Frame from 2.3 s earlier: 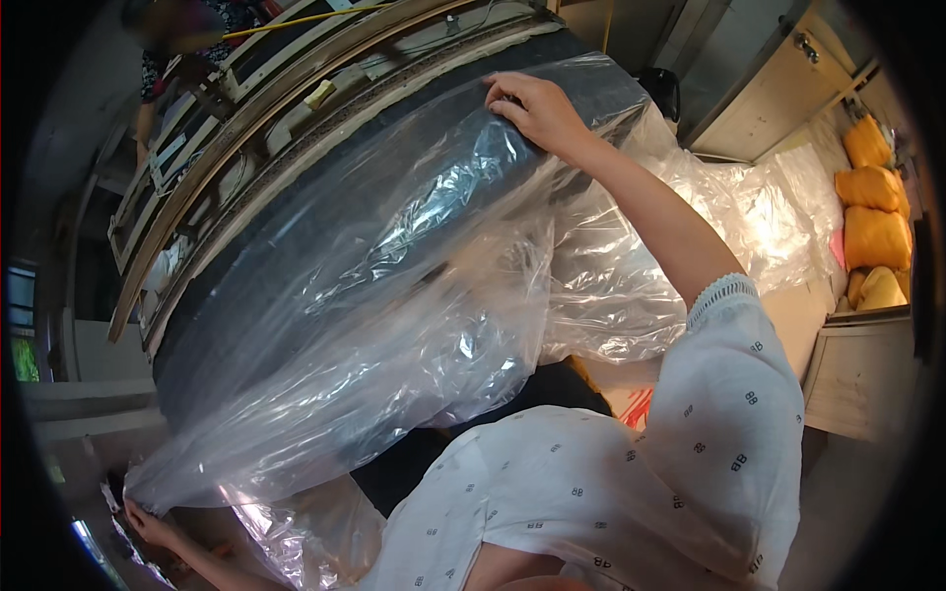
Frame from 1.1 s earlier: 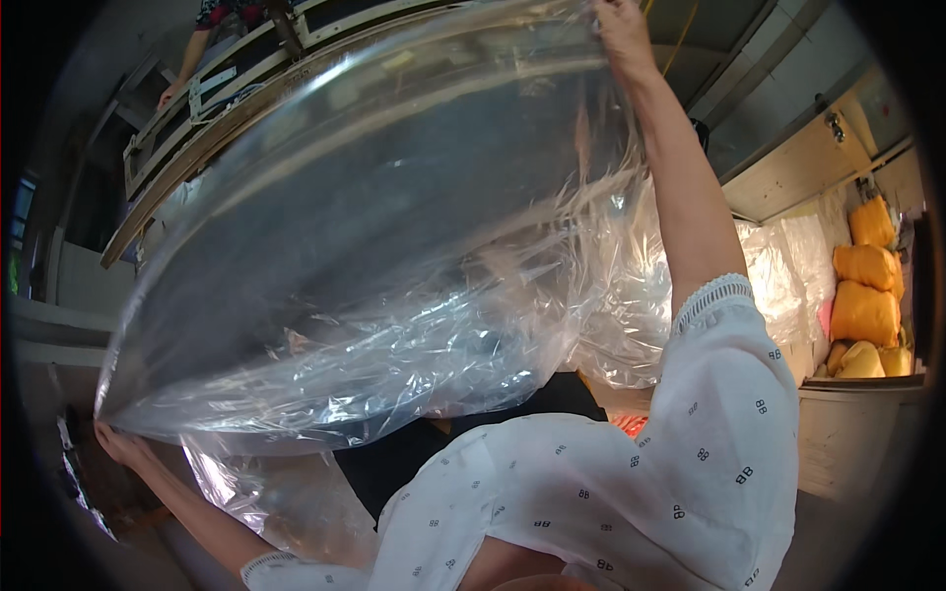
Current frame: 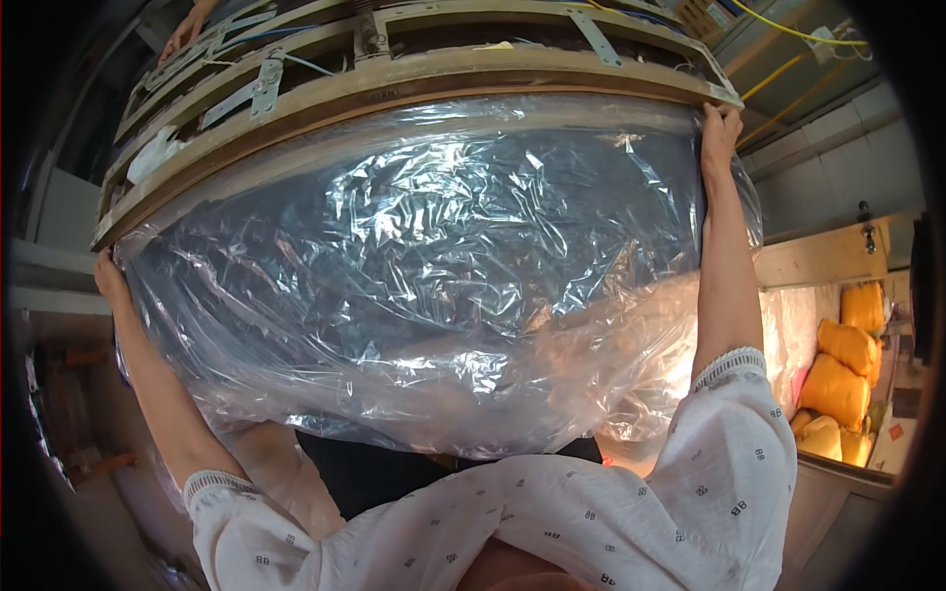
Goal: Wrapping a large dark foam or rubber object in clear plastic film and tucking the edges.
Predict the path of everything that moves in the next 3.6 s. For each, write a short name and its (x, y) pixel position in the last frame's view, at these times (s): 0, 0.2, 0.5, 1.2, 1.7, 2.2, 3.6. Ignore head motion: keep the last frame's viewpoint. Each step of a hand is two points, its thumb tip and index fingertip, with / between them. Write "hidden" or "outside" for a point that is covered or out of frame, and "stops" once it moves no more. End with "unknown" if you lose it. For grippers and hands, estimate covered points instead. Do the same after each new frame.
large clear plastic film: (436, 273) (444, 269) (454, 265) (429, 335) (546, 381) (611, 362) (533, 307)
left hand: (104, 249)/(107, 252) (101, 247)/(110, 241) (95, 263)/(95, 260) (94, 477)/(94, 469) (466, 280)/(469, 250) (646, 256)/(650, 244) (101, 361)/(99, 359)
right hand: (705, 103)/(714, 110) (731, 104)/(729, 105) (718, 103)/(715, 109) (631, 221)/(637, 221) (629, 266)/(627, 250) (666, 297)/(648, 278) (719, 220)/(727, 173)

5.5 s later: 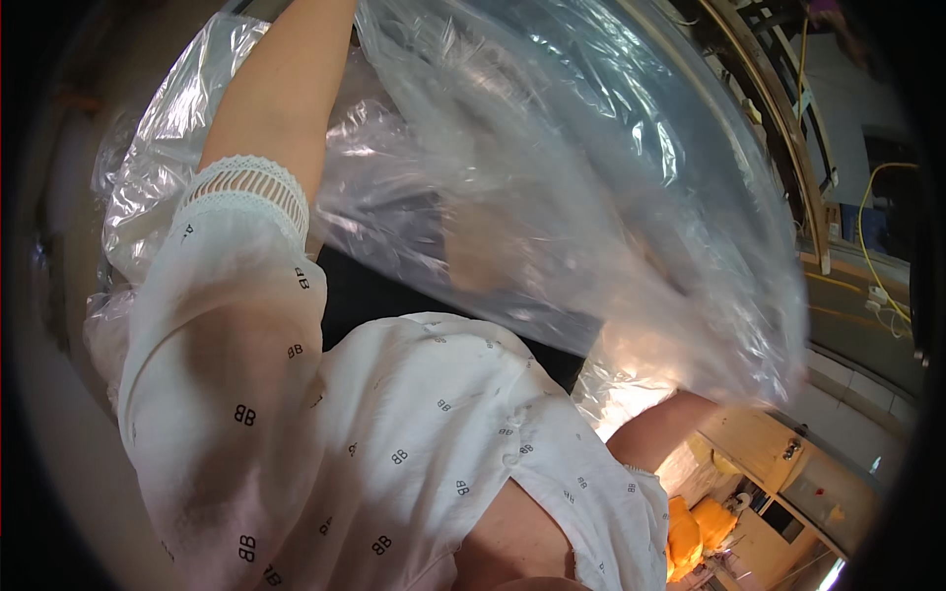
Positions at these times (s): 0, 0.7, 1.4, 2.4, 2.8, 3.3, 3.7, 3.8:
large clear plastic film: (562, 192) (578, 165) (634, 243) (619, 230) (610, 224) (603, 201) (591, 223) (611, 215)
left hand: outside outside outside outside outside outside (154, 54)/(157, 50) (159, 27)/(162, 25)
right hand: (707, 324)/(726, 321) (679, 342)/(683, 322) (816, 456)/(825, 449) (761, 325)/(773, 321) (767, 313)/(761, 304) (764, 232)/(766, 234) (761, 221)/(762, 217) (786, 227)/(786, 223)

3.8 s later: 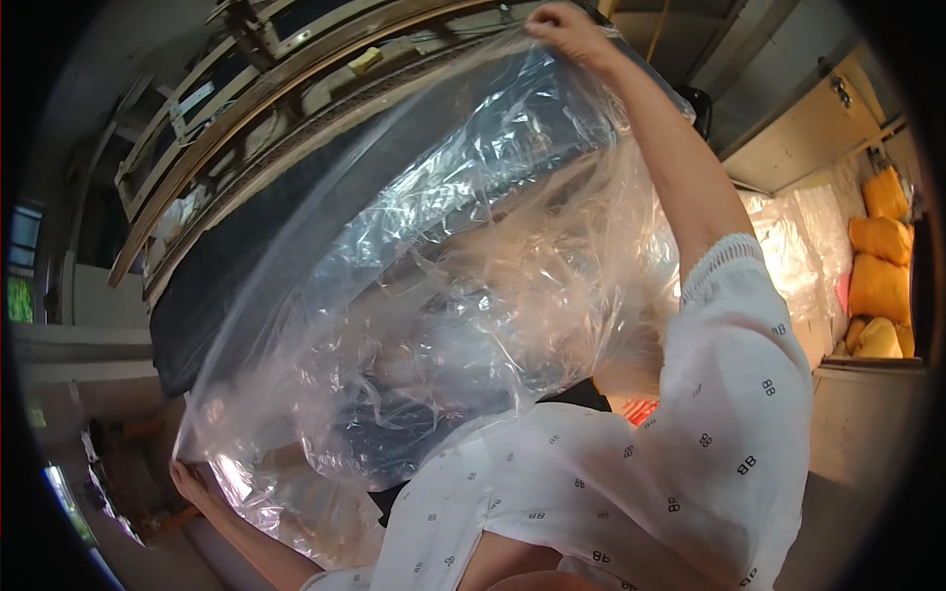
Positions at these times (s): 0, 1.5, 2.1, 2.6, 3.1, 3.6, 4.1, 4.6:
large clear plastic film: (436, 266) (360, 276) (428, 281) (462, 286) (486, 275) (492, 222) (448, 249) (395, 320)
left hand: (170, 457)/(171, 452) (141, 301)/(149, 298) (135, 350)/(129, 362) (343, 170)/(331, 162) (324, 164)/(324, 169) (320, 169)/(323, 177) (252, 378)/(247, 379) (265, 481)/(260, 485)
right hand: (539, 27)/(539, 23) (619, 2)/(619, 10) (716, 241)/(711, 251) (561, 265)/(586, 242) (653, 209)/(642, 212) (672, 89)/(675, 90) (527, 66)/(532, 59) (433, 106)/(444, 98)

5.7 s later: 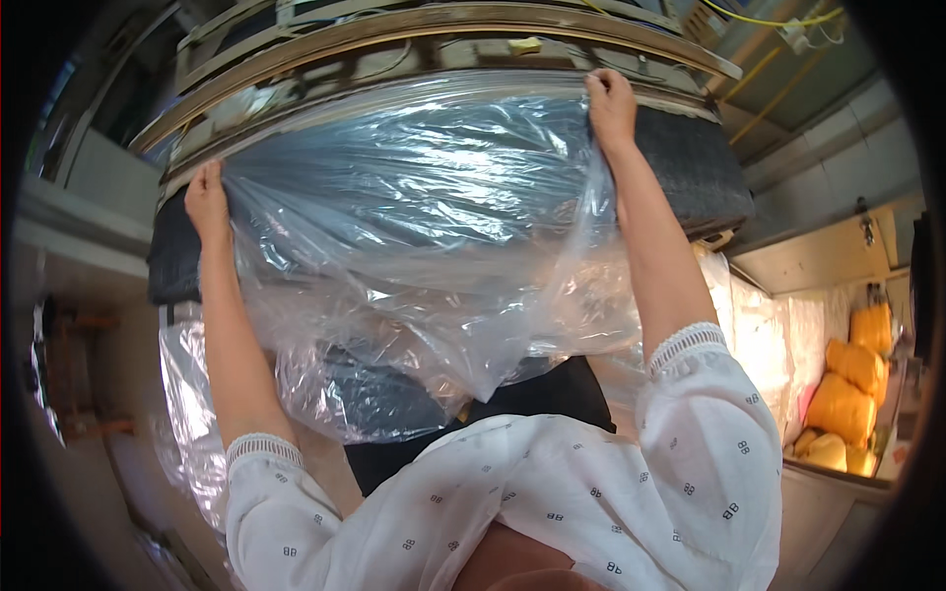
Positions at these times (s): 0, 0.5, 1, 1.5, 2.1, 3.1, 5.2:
large clear plastic film: (414, 244) (435, 237) (437, 224) (443, 262) (482, 335) (353, 354) (534, 258)
left hand: (214, 163)/(218, 164) (236, 131)/(227, 144) (215, 142)/(213, 153) (161, 278)/(164, 278) (538, 210)/(539, 184) (459, 389)/(461, 384) (189, 216)/(182, 219)
right hand: (591, 80)/(593, 79) (602, 80)/(619, 85) (635, 75)/(640, 87) (605, 133)/(599, 139) (593, 252)/(587, 253) (526, 250)/(508, 257) (731, 152)/(736, 140)

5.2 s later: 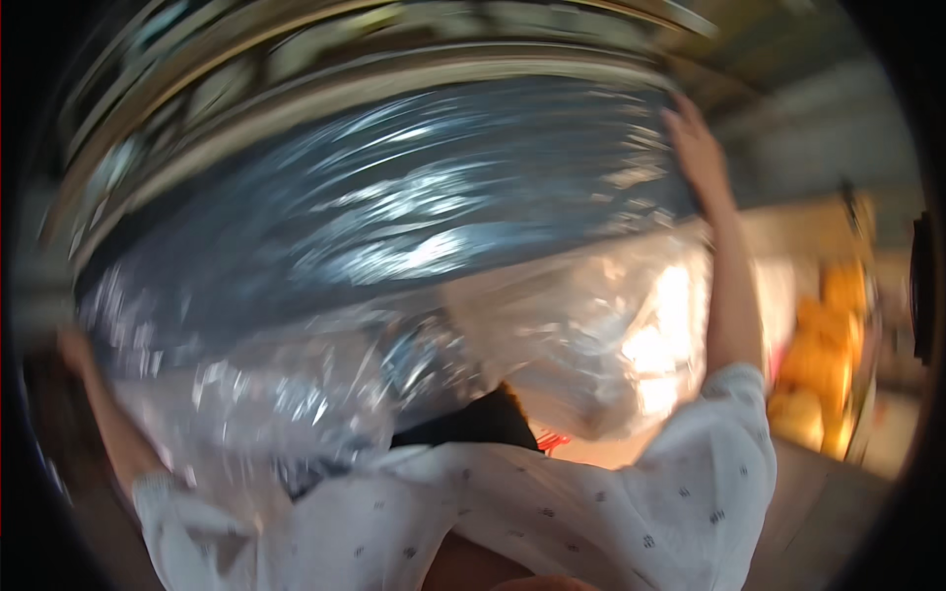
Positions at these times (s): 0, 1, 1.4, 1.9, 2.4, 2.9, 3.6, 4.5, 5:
large clear plastic film: (414, 281) (249, 368) (255, 395) (287, 296) (264, 404) (317, 305) (387, 372) (404, 312) (379, 312)
left hand: (84, 284)/(80, 288) (44, 310)/(45, 313) (40, 304)/(42, 304) (44, 295)/(46, 294) (46, 301)/(46, 301) (48, 290)/(47, 292) (48, 296)/(47, 297) (55, 364)/(53, 361) (46, 417)/(46, 419)
right hand: (673, 117)/(679, 101) (331, 426)/(319, 384) (413, 424)/(413, 423) (307, 351)/(300, 323) (511, 438)/(403, 426) (423, 391)/(433, 357) (668, 356)/(684, 332) (688, 171)/(697, 156) (580, 187)/(576, 137)

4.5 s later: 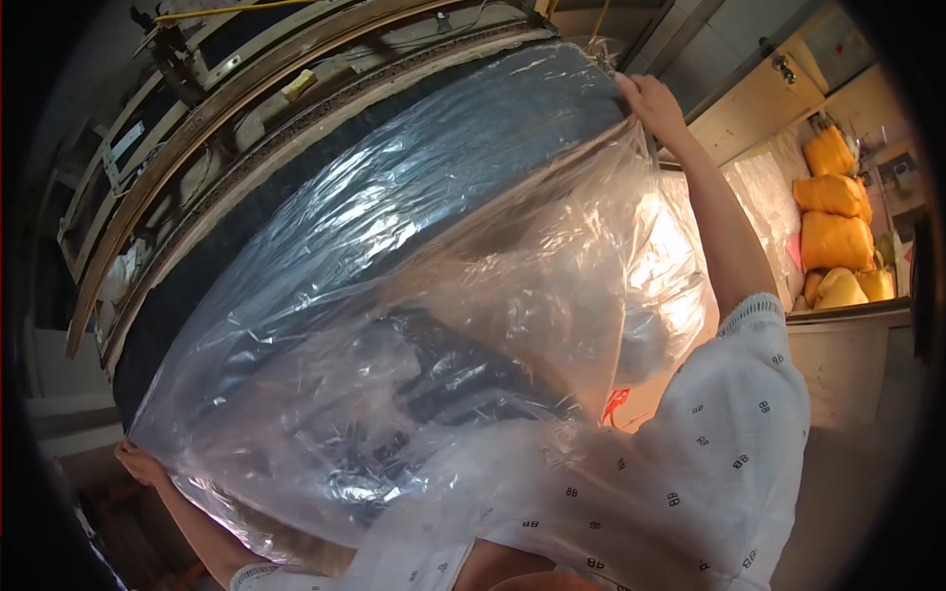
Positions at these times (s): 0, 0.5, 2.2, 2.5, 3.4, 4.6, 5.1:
large clear plastic film: (406, 295) (395, 311) (309, 303) (299, 303) (398, 280) (375, 338) (326, 297)
left hand: (124, 443)/(121, 442) (120, 492)/(120, 495) (106, 338)/(109, 343) (100, 365)/(102, 359) (187, 292)/(182, 278) (219, 495)/(229, 495) (128, 316)/(134, 317)
right hand: (610, 93)/(617, 77) (500, 140)/(485, 106) (552, 16)/(566, 18) (562, 7)/(566, 11) (527, 113)/(537, 78) (432, 64)/(430, 62) (448, 45)/(453, 43)

